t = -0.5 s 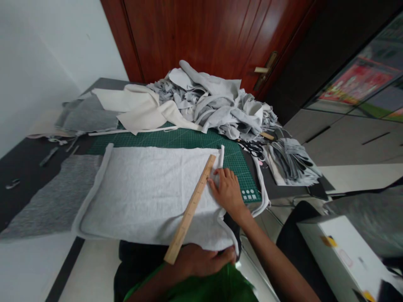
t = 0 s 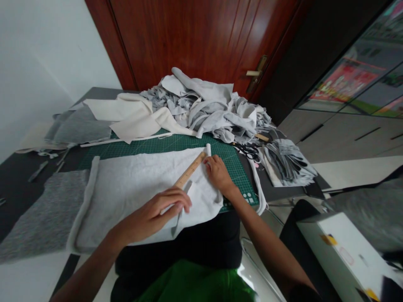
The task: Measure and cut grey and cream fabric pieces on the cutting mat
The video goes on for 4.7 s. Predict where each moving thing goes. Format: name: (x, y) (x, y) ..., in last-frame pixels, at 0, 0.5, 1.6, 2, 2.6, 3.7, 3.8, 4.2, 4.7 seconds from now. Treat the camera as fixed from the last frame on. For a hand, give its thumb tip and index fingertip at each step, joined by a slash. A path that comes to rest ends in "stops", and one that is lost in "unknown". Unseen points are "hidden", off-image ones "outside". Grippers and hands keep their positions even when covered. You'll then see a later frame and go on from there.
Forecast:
wooden ruler: (183, 180) (184, 179) (182, 179) (174, 171) (165, 159) (165, 157) (166, 157) (165, 156) (168, 154)
narrow light grey fabric strip: (259, 189) (259, 189) (259, 189) (259, 189) (259, 189) (259, 189) (256, 212) (269, 181) (284, 163)
left hand: (187, 209)/(189, 214) (189, 200)/(192, 182) (184, 196)/(191, 181) (176, 183)/(183, 171) (167, 169)/(174, 159) (166, 168)/(173, 158) (166, 168)/(173, 158) (165, 167)/(172, 157) (174, 167)/(180, 166)
right hand: (208, 165)/(204, 164) (217, 179)/(209, 173) (219, 197)/(213, 187) (195, 211)/(182, 199) (229, 190)/(221, 192) (231, 170)/(228, 160) (243, 173)/(247, 165) (273, 191)/(270, 191) (277, 162)/(268, 156)

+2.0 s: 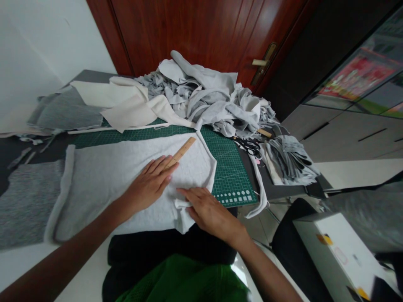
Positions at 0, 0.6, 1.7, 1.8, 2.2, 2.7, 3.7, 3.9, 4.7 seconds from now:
wooden ruler: (169, 164) (159, 151) (159, 149) (160, 149) (160, 147) (162, 146) (146, 169) stops
narrow light grey fabric strip: (261, 187) (261, 187) (261, 187) (254, 212) (270, 179) (294, 159) (147, 121) (148, 118) (126, 113)
left hand: (169, 177)/(178, 165) (161, 162)/(169, 151) (159, 160)/(168, 150) (160, 160)/(168, 150) (158, 159)/(166, 149) (167, 159)/(174, 159) (145, 118)/(144, 120) (148, 119)/(147, 120) (162, 128)/(163, 136)
right hand: (189, 207)/(174, 194) (226, 187)/(218, 189) (229, 165)/(226, 155) (242, 169)/(247, 161) (272, 189)/(269, 189) (280, 158)/(271, 152) (189, 142)/(187, 146) (193, 144)/(192, 145) (158, 126)/(166, 136)

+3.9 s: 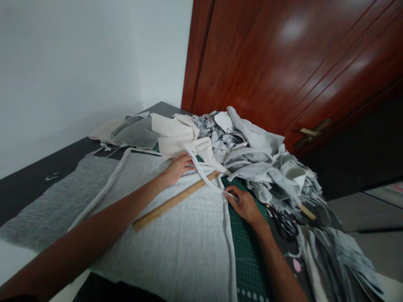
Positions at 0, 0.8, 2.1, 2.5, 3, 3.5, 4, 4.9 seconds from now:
narrow light grey fabric strip: (205, 177) (203, 174) (206, 178) (203, 174) (203, 174) (199, 173) stops
left hand: (194, 157)/(193, 157) (203, 170)/(200, 176) (200, 174)/(200, 177) (194, 166)/(190, 172) (194, 166)/(189, 173) (191, 163)/(189, 169) stops
right hand: (224, 195)/(223, 194) (202, 169)/(203, 177) (205, 168)/(207, 179) (209, 165)/(209, 175) (212, 165)/(211, 178) (205, 169)/(207, 175) (210, 167)/(205, 177) (200, 173)/(201, 177)

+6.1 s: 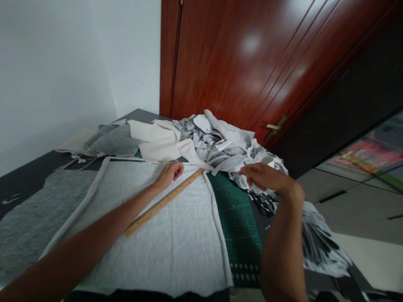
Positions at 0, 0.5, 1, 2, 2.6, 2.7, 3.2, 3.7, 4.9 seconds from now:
large light grey fabric panel: (151, 224) (151, 224) (151, 224) (156, 219) (161, 219) (158, 219) (161, 222) (164, 219) (169, 211)
wooden ruler: (166, 200) (166, 200) (171, 202) (180, 183) (176, 193) (172, 190) (168, 184) (172, 179) (181, 181)
left hand: (180, 158)/(180, 173) (188, 181)/(187, 183) (188, 185)/(194, 181) (185, 186)/(196, 180) (160, 247)/(172, 224) (151, 242)/(165, 219) (125, 213)/(144, 201) (133, 201)/(150, 190) (175, 262)/(190, 253)
right hand: (237, 170)/(238, 178) (194, 200)/(190, 207) (222, 198)/(218, 197) (238, 254)/(232, 255) (215, 269)/(203, 249) (225, 265)/(211, 247) (243, 263)/(231, 247) (238, 248)/(235, 243) (254, 258)/(252, 258)

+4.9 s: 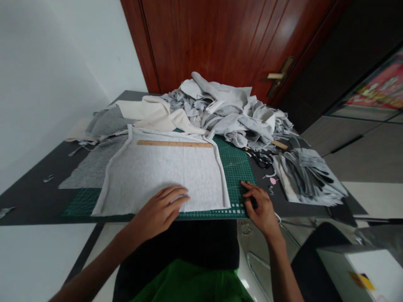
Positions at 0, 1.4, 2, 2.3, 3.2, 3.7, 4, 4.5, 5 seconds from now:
large light grey fabric panel: (167, 174) (168, 180) (167, 186) (164, 185) (164, 184) (165, 182) stops
wooden ruler: (174, 143) (174, 143) (174, 143) (174, 143) (174, 143) (174, 143) (166, 151) (170, 151) (171, 150)
left hand: (177, 206)/(189, 201) (227, 221)/(237, 210) (153, 146)/(161, 145) (153, 143)/(160, 143) (144, 142)/(145, 131) (141, 137)/(142, 131) (129, 137)/(123, 137) (111, 136)/(111, 130) (99, 134)/(99, 131)
right hand: (247, 199)/(244, 200) (223, 190)/(224, 174) (201, 142)/(204, 142) (212, 138)/(214, 140) (222, 132)/(220, 136) (227, 135)/(227, 131) (192, 156)/(188, 150) (196, 155)/(194, 152) (197, 154)/(194, 152)

